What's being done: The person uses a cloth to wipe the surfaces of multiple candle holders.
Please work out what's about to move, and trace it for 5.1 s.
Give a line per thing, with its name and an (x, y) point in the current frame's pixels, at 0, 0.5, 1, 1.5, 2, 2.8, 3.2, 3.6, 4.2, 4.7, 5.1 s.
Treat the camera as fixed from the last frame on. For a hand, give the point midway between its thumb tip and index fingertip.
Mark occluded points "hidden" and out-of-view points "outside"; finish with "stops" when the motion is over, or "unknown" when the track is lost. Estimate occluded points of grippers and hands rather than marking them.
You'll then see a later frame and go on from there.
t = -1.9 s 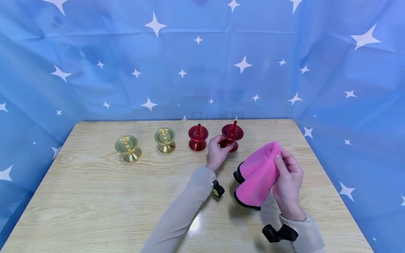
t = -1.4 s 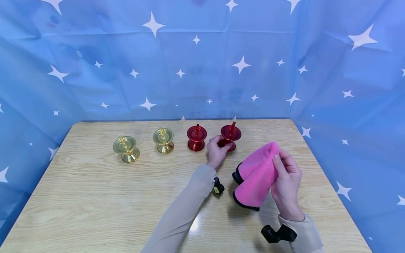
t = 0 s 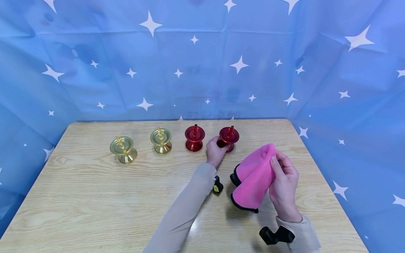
pink cloth with black trim: (254, 178) (253, 177) (251, 175) (249, 175) (249, 175) (249, 175) (249, 175) (246, 175) (241, 172) (233, 163) (227, 160)
red candle holder: (194, 138) (194, 138) (194, 138) (194, 138) (195, 138) (195, 138) (196, 138) (194, 138) (196, 136) (202, 136) (206, 138)
left hand: (231, 142) (224, 148) (208, 150) (198, 145) (197, 143) (199, 142) (200, 143) (199, 143) (202, 140) (207, 141) (210, 144)
right hand: (278, 153) (276, 152) (273, 150) (271, 150) (270, 149) (270, 150) (270, 150) (267, 149) (261, 145) (253, 135) (241, 130)

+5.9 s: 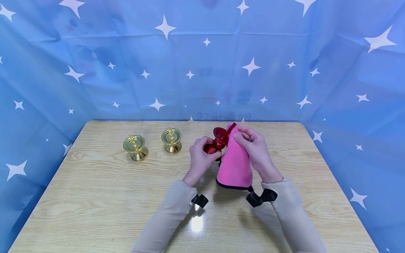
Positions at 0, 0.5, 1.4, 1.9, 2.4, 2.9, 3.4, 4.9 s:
pink cloth with black trim: (235, 160) (238, 161) (235, 156) (238, 160) (236, 161) (237, 163) (239, 164) (240, 171)
right hand: (240, 130) (238, 134) (250, 125) (238, 136) (241, 132) (239, 138) (241, 137) (235, 148)

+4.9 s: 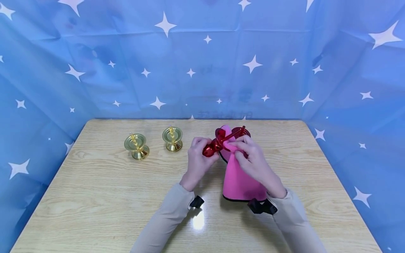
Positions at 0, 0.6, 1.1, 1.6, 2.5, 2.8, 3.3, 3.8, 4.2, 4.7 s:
pink cloth with black trim: (241, 169) (240, 159) (243, 162) (232, 176) (227, 175) (226, 177) (228, 177) (230, 177) (230, 174) (233, 171)
red candle holder: (218, 144) (220, 146) (221, 146) (222, 145) (224, 143) (222, 140) (230, 140) (233, 138) stops
left hand: (220, 148) (224, 151) (225, 152) (222, 150) (227, 149) (226, 148) (228, 150) (227, 150) (228, 146) (226, 146)
right hand: (237, 146) (244, 143) (246, 145) (240, 142) (241, 143) (238, 146) (242, 144) (246, 141) (248, 139) (243, 135)

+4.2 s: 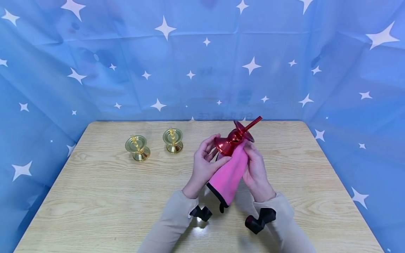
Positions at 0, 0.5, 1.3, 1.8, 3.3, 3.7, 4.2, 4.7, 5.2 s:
pink cloth with black trim: (230, 174) (233, 172) (228, 173) (229, 173) (226, 170) (229, 167) (227, 169) (224, 174) (221, 179)
red candle holder: (235, 136) (233, 138) (226, 133) (224, 135) (224, 134) (225, 135) (223, 134) (215, 129) (215, 132)
left hand: (228, 146) (226, 147) (220, 143) (219, 143) (219, 144) (218, 145) (218, 144) (213, 141) (217, 142)
right hand: (248, 139) (242, 136) (234, 147) (233, 150) (233, 142) (226, 141) (238, 137) (234, 146) (237, 147)

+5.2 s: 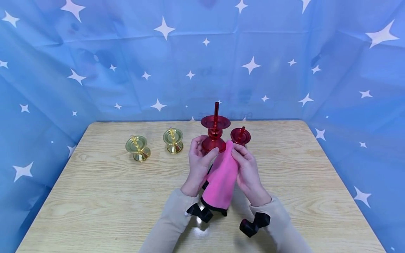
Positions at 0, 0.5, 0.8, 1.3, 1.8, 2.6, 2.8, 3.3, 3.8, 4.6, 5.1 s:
pink cloth with black trim: (221, 179) (223, 178) (224, 178) (230, 177) (236, 176) (242, 176) stops
red candle holder: (215, 131) (213, 139) (213, 137) (209, 132) (209, 132) (208, 134) (208, 135) (208, 137) (208, 138) stops
left hand: (217, 142) (221, 140) (221, 140) (217, 136) (216, 136) (216, 138) (215, 140) (214, 141) (214, 143) (210, 145) (200, 151)
right hand: (237, 147) (238, 148) (237, 148) (244, 148) (252, 147) (259, 148) (260, 148) (261, 148) (260, 148) stops

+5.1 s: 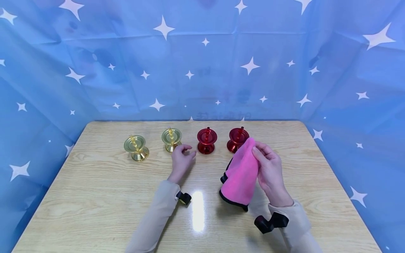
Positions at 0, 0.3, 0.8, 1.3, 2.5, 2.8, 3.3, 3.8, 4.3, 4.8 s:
left hand: (198, 150) (191, 152) (178, 150) (177, 146) (179, 146) (179, 145) (178, 146) (180, 144) (181, 143) (183, 143)
right hand: (258, 145) (257, 144) (252, 151) (250, 153) (250, 153) (250, 153) (250, 153) (249, 151) (250, 152) (250, 148)

